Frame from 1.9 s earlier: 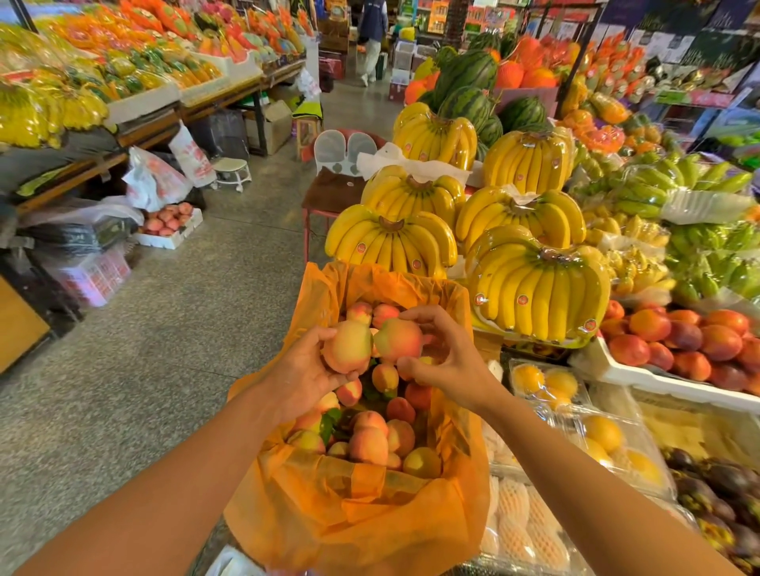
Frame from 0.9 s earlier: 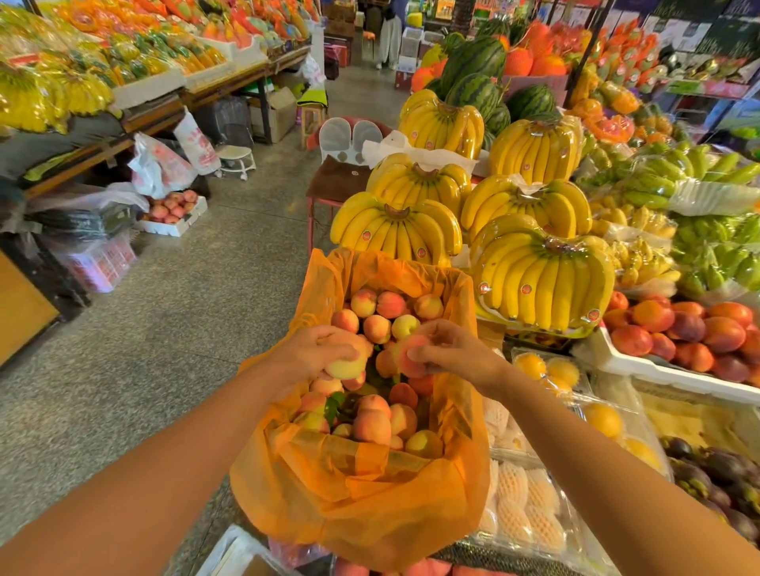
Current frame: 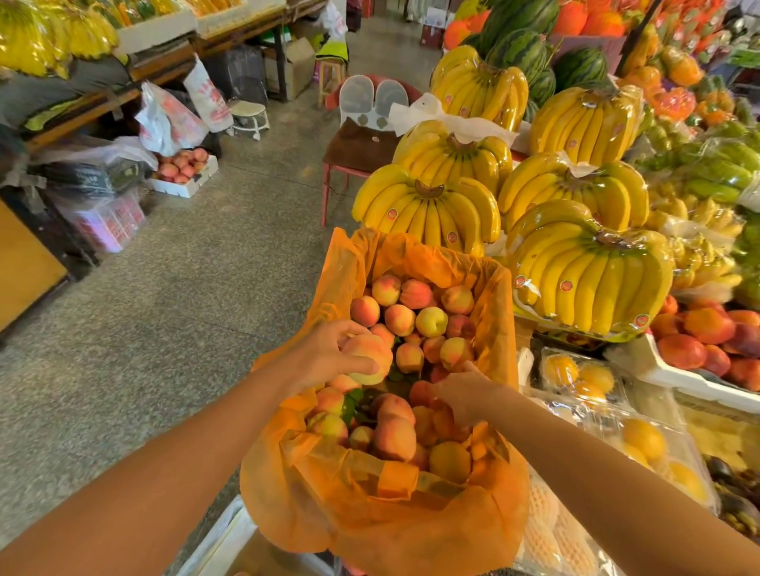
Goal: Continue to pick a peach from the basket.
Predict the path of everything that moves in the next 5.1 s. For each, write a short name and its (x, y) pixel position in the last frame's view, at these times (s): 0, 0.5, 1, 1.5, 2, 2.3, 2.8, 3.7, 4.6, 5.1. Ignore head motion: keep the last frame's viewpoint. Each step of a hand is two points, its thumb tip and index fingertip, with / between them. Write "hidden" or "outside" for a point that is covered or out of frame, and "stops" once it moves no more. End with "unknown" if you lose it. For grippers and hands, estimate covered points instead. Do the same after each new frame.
large yellow-pink peach: (367, 357) (380, 354) (364, 404) (389, 379) (389, 379) (389, 379) (389, 379) (389, 379) (393, 353) (426, 329)
green-yellow peach with red cheek: (431, 321) (431, 321) (431, 321) (429, 321) (427, 321) (427, 321) (427, 304) (363, 301) (355, 325) (369, 319)
left hand: (380, 371)/(375, 337) (385, 349)/(376, 331) (338, 350)/(343, 337) (380, 312)/(386, 304) (382, 318)/(379, 299) (374, 316)/(375, 296) (402, 312)/(405, 288) (363, 290)/(375, 283) (354, 318)/(365, 307) (371, 318)/(377, 304)
right hand: (453, 412)/(431, 393) (378, 369)/(373, 327) (365, 414)/(352, 379) (411, 337)/(413, 321) (418, 335)/(417, 306) (427, 326)/(417, 301) (423, 308)/(430, 283) (405, 322)/(408, 314) (393, 348)/(390, 335) (440, 303)/(411, 328)

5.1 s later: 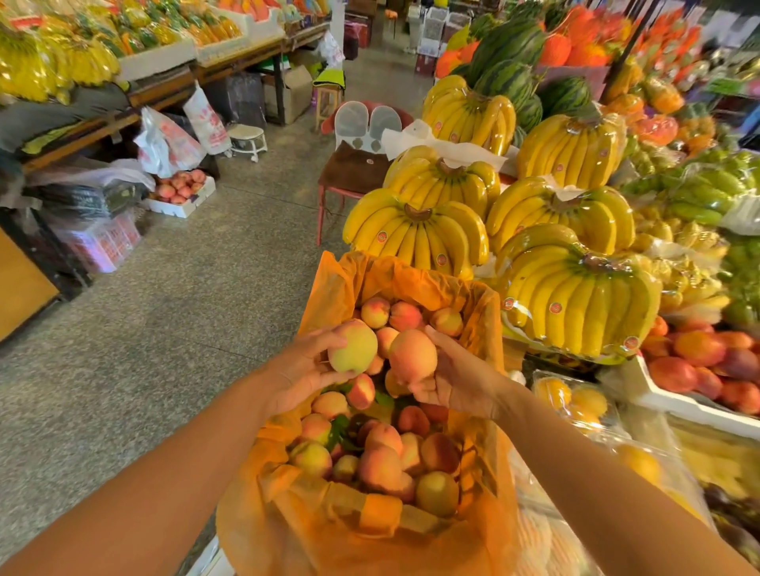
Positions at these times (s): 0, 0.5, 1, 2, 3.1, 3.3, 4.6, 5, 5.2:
large yellow-pink peach: (412, 355) (416, 465) (423, 485) stops
green-yellow peach with red cheek: (353, 347) (346, 457) (344, 460) (336, 462) stops
red peach: (405, 317) (405, 317) (405, 317) (405, 317) (403, 314) (418, 309) (449, 332) (448, 359) (452, 367)
yellow-orange blushed peach: (386, 341) (386, 341) (386, 341) (386, 341) (386, 341) (386, 341) (410, 329) (404, 343) (388, 349)
left hand: (354, 346)/(361, 330) (357, 477)/(364, 439) (345, 473)/(357, 443) (332, 323)/(325, 294) (341, 311)/(341, 290) (383, 324)/(386, 308) (410, 337)/(409, 317) (414, 342)/(410, 323) (387, 338)/(391, 334)
right hand: (425, 330)/(397, 354) (414, 475)/(400, 434) (416, 490)/(401, 458) (392, 337)/(404, 317) (392, 318)/(416, 308) (409, 310)/(427, 297) (448, 339)/(452, 316) (455, 363)/(448, 335) (466, 351)/(441, 343)

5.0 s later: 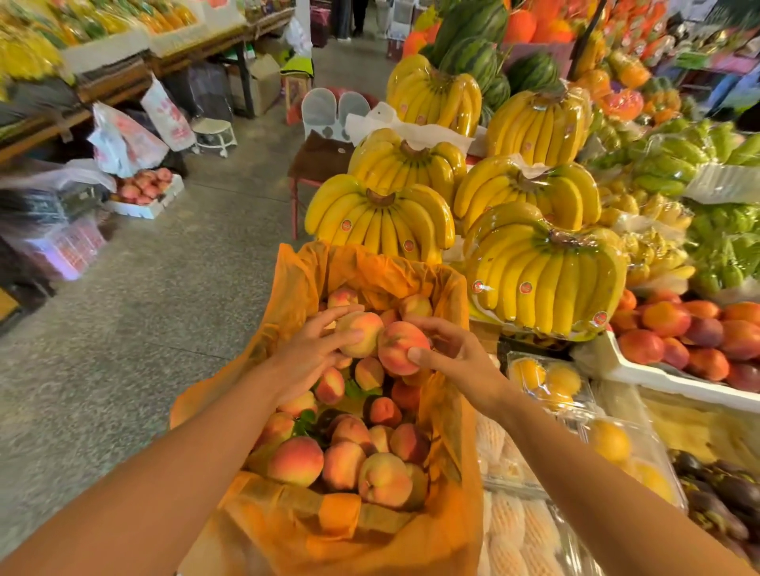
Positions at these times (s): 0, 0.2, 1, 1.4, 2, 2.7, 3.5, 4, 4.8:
red peach: (403, 347) (407, 353) (382, 347) (350, 389) (324, 412) (330, 403) stops
yellow-orange blushed peach: (360, 334) (342, 341) (301, 346) (266, 340) (255, 341) (276, 341) (322, 407) (313, 425) (313, 425)
left hand: (368, 332)/(367, 312) (335, 330)/(347, 325) (306, 334)/(309, 327) (266, 331)/(272, 318) (256, 330)/(263, 323) (279, 335)/(282, 317) (276, 345)/(284, 342) (275, 336)/(282, 330) (294, 317)/(296, 293)
right hand: (411, 350)/(404, 322) (421, 337)/(398, 331) (373, 349)/(379, 324) (337, 399)/(343, 367) (313, 417)/(312, 392) (316, 362)/(314, 340) (320, 428)/(309, 387) (315, 400)/(303, 385) (321, 326)/(339, 312)

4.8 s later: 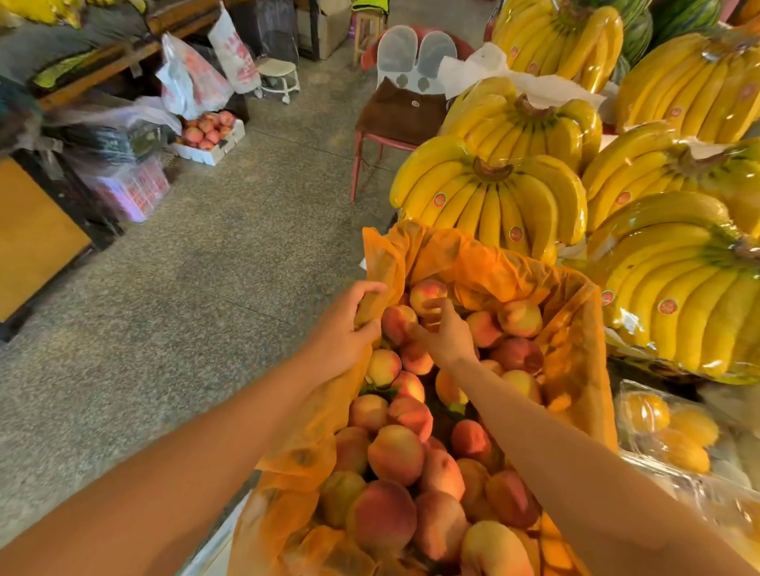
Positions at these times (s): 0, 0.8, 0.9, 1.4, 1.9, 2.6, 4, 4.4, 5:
dark pink peach: (399, 324) (401, 323) (410, 324) (458, 334) (447, 343) (454, 329) (447, 371) (408, 385) (404, 379)
yellow and red peach: (519, 387) (519, 387) (519, 387) (519, 387) (513, 395) (520, 359) (532, 412) (475, 437) (453, 433)
left hand: (384, 320)/(388, 289) (384, 319)/(390, 289) (390, 316)/(393, 292) (484, 328)/(468, 312) (477, 341)/(462, 320) (475, 341)/(471, 312) (481, 386)/(458, 346) (437, 405)/(421, 348) (419, 387)/(411, 353)
right hand: (405, 325)/(425, 309) (392, 337)/(412, 314) (405, 340)/(424, 317) (462, 356)/(473, 318) (505, 391)/(488, 359) (519, 377)/(510, 332) (538, 434)/(519, 381) (467, 461)/(460, 398) (463, 441)/(454, 389)

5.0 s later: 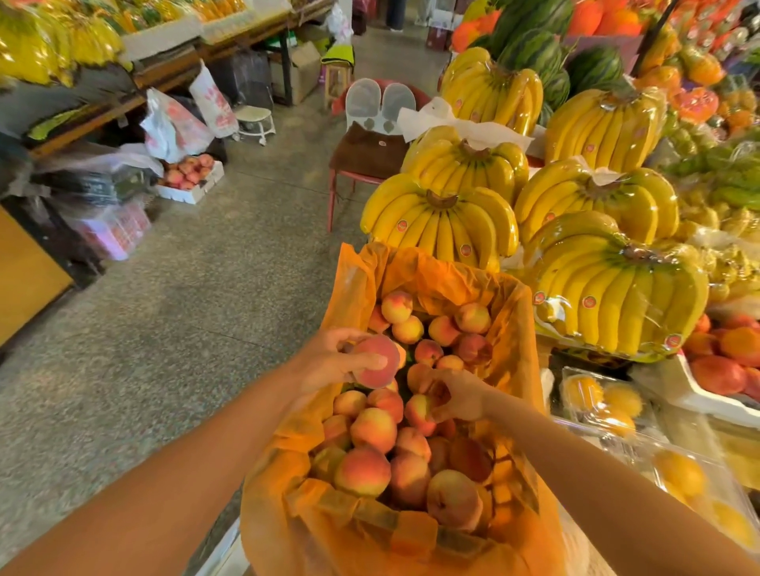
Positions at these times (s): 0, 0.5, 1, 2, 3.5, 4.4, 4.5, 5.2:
dark pink peach: (375, 361) (391, 358) (403, 362) (336, 428) stops
yellow and red peach: (422, 412) (419, 397) stops
red and amber peach: (471, 317) (471, 317) (471, 317) (471, 317) hidden (470, 317) (471, 316) (453, 281)
left hand: (386, 363)/(380, 341) (407, 360)/(396, 341) (408, 339)/(403, 342) (329, 361)/(339, 348) (415, 309)/(415, 303) (409, 269)/(419, 257) (409, 263)/(419, 253) (432, 274)/(438, 271)
right hand: (430, 417)/(421, 377) (425, 383)/(422, 364) (404, 377)/(398, 341) (318, 417)/(352, 413) (468, 327)/(472, 313) (451, 321)/(478, 303) (455, 319)/(479, 304) (443, 293)/(468, 270)

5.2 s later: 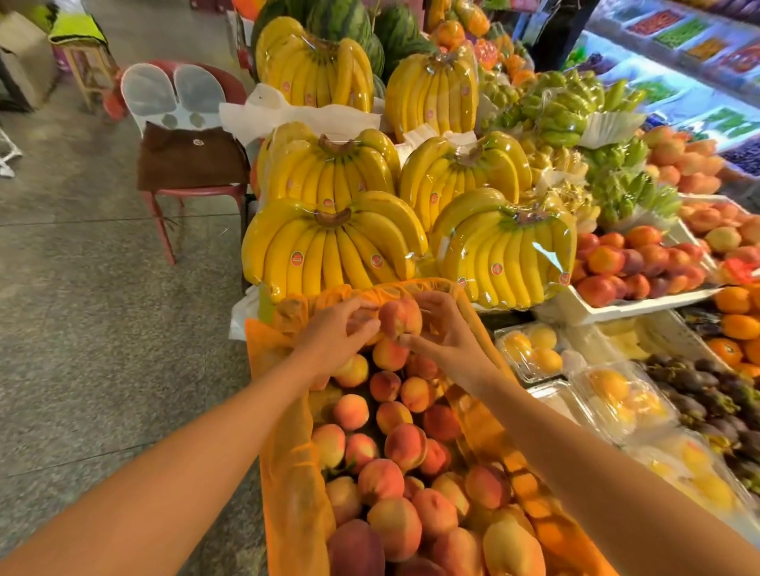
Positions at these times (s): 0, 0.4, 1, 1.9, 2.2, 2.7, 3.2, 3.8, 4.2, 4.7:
red and amber peach: (400, 317) (398, 328) (372, 345) (270, 334) (274, 334) (311, 334) (340, 370) (368, 422) (374, 424) (380, 429)
mottled yellow-red peach: hidden hidden hidden (335, 356) (340, 359) (382, 362) (424, 394) (439, 466) (451, 461) (451, 461)
left hand: (382, 323)/(381, 312) (395, 315)/(400, 325) (399, 362)/(384, 313) (293, 348)/(289, 306) (296, 345)/(291, 308) (330, 335)/(320, 301) (353, 359)/(350, 327) (383, 417)/(379, 377) (390, 424)/(385, 379) (376, 400)/(374, 388)
right hand: (401, 338)/(413, 300) (398, 346)/(410, 296) (398, 340)/(386, 318) (327, 366)/(353, 339) (330, 377)/(345, 342) (379, 362)/(373, 342) (413, 384)/(411, 378) (455, 478)/(423, 424) (403, 434)/(398, 363) (370, 431)/(378, 379)

